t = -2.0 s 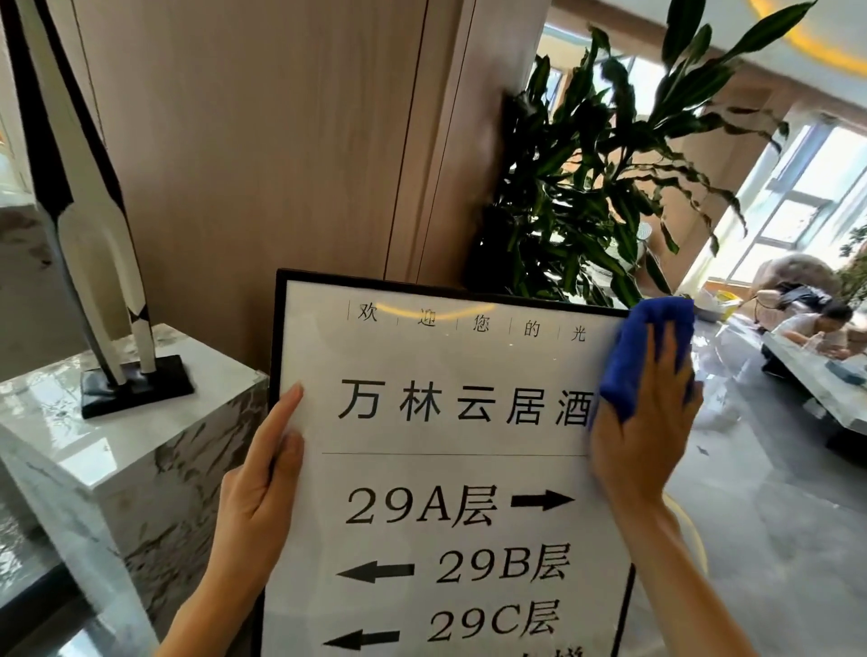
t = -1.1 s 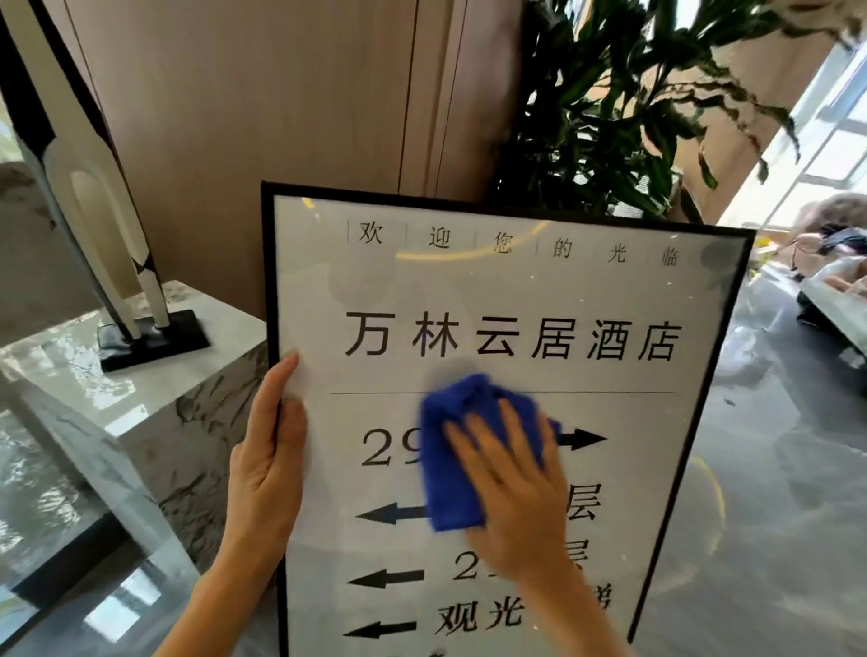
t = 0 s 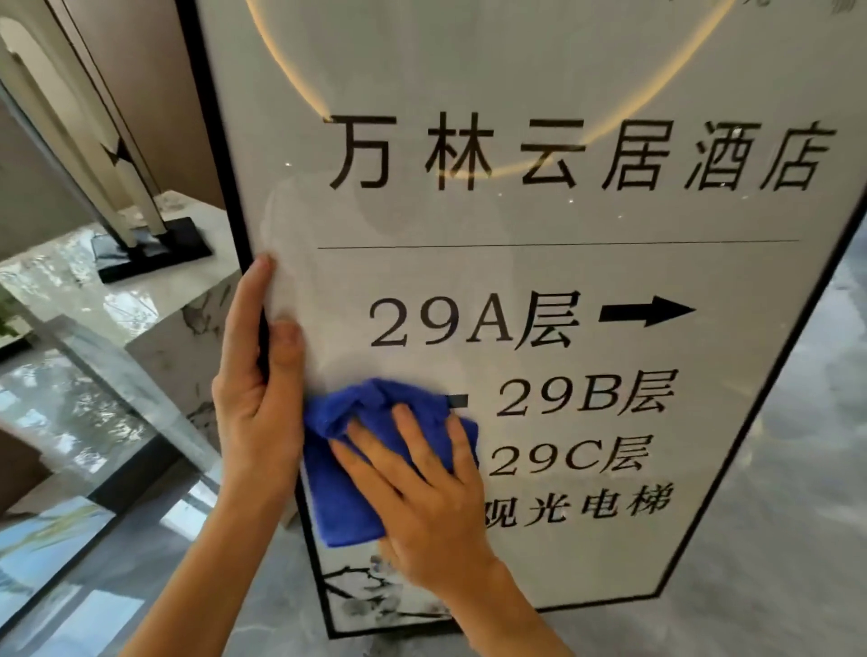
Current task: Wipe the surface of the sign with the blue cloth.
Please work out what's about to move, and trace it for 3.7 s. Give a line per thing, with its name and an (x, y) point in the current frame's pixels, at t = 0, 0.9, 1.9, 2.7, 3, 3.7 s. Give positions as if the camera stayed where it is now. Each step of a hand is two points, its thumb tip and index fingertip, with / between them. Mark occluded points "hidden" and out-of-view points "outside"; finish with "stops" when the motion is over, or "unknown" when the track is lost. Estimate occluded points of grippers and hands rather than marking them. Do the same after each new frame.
blue cloth: (379, 454) (489, 397) (530, 438) (664, 478) (646, 501) (405, 583)
left hand: (279, 321)/(254, 261) (315, 454)/(297, 408) (322, 461)/(308, 421) (332, 499)/(317, 459) (329, 498)/(316, 463) (321, 505)/(302, 470)
right hand: (371, 475)/(342, 426) (434, 423)/(468, 365) (493, 451)/(505, 403) (640, 488)/(666, 443) (615, 516)/(650, 471) (381, 609)/(377, 555)

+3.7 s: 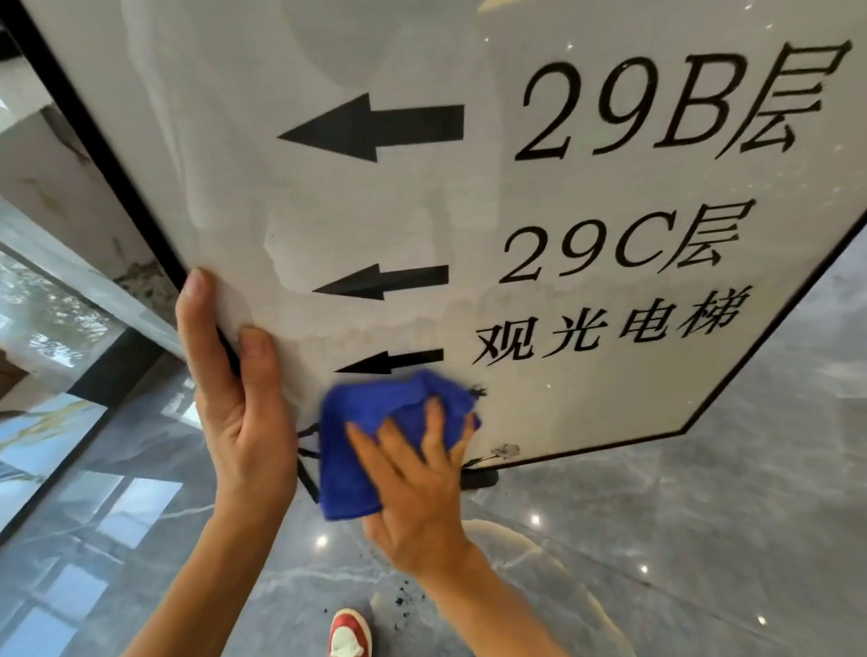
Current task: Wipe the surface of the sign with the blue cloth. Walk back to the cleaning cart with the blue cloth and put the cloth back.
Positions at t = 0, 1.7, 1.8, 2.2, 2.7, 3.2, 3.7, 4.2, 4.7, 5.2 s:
blue cloth: (390, 436) outside outside outside hidden hidden hidden hidden hidden hidden
right hand: (365, 465)/(352, 407) outside outside outside unknown

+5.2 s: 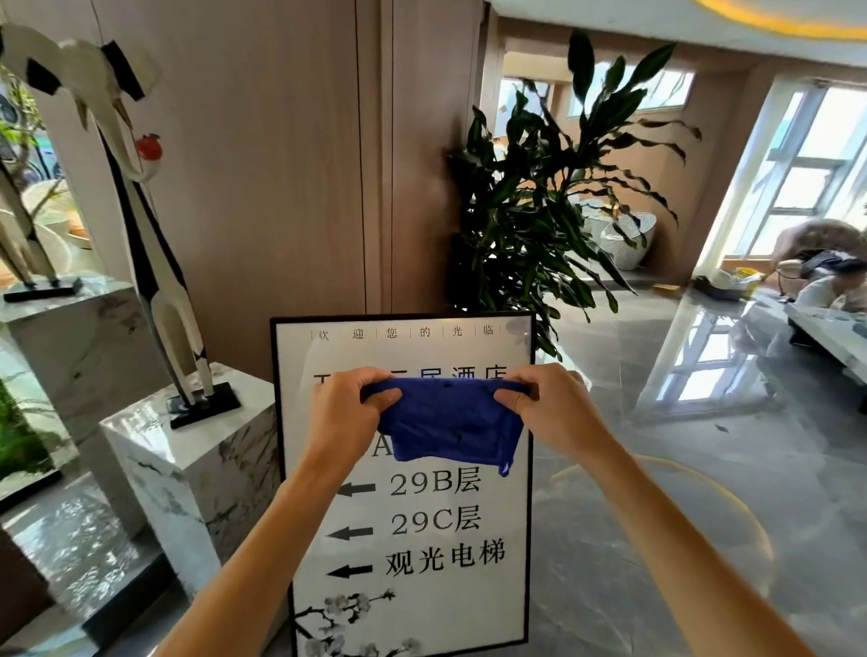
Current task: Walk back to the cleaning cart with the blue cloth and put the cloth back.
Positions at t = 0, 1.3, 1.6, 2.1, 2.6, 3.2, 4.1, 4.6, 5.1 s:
blue cloth: (448, 420) (544, 611) outside outside hidden hidden hidden hidden hidden
left hand: (387, 388)/(397, 379) (489, 531)/(504, 528) (544, 603)/(561, 602) outside unknown
right hand: (495, 388)/(495, 394) (628, 631)/(617, 635) outside unknown

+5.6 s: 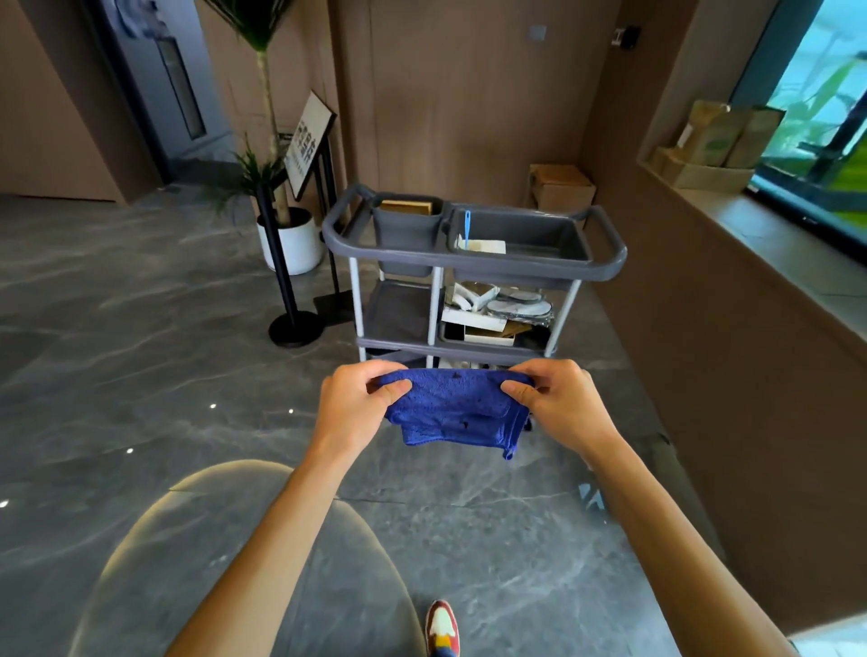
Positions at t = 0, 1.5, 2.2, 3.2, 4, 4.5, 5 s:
blue cloth: (455, 406) (485, 210) (514, 198) (535, 227) (531, 256) stops
left hand: (400, 384)/(412, 372) (462, 204)/(469, 193) (495, 194)/(501, 182) (521, 235)/(521, 221) (518, 257)/(515, 251) (516, 264)/(514, 253) (511, 253)/(513, 254)
right hand: (507, 384)/(501, 381) (510, 209)/(509, 208) (535, 200)/(532, 196) (547, 236)/(548, 220) (548, 266)/(546, 258) (546, 268)/(547, 256) (553, 258)/(549, 260)

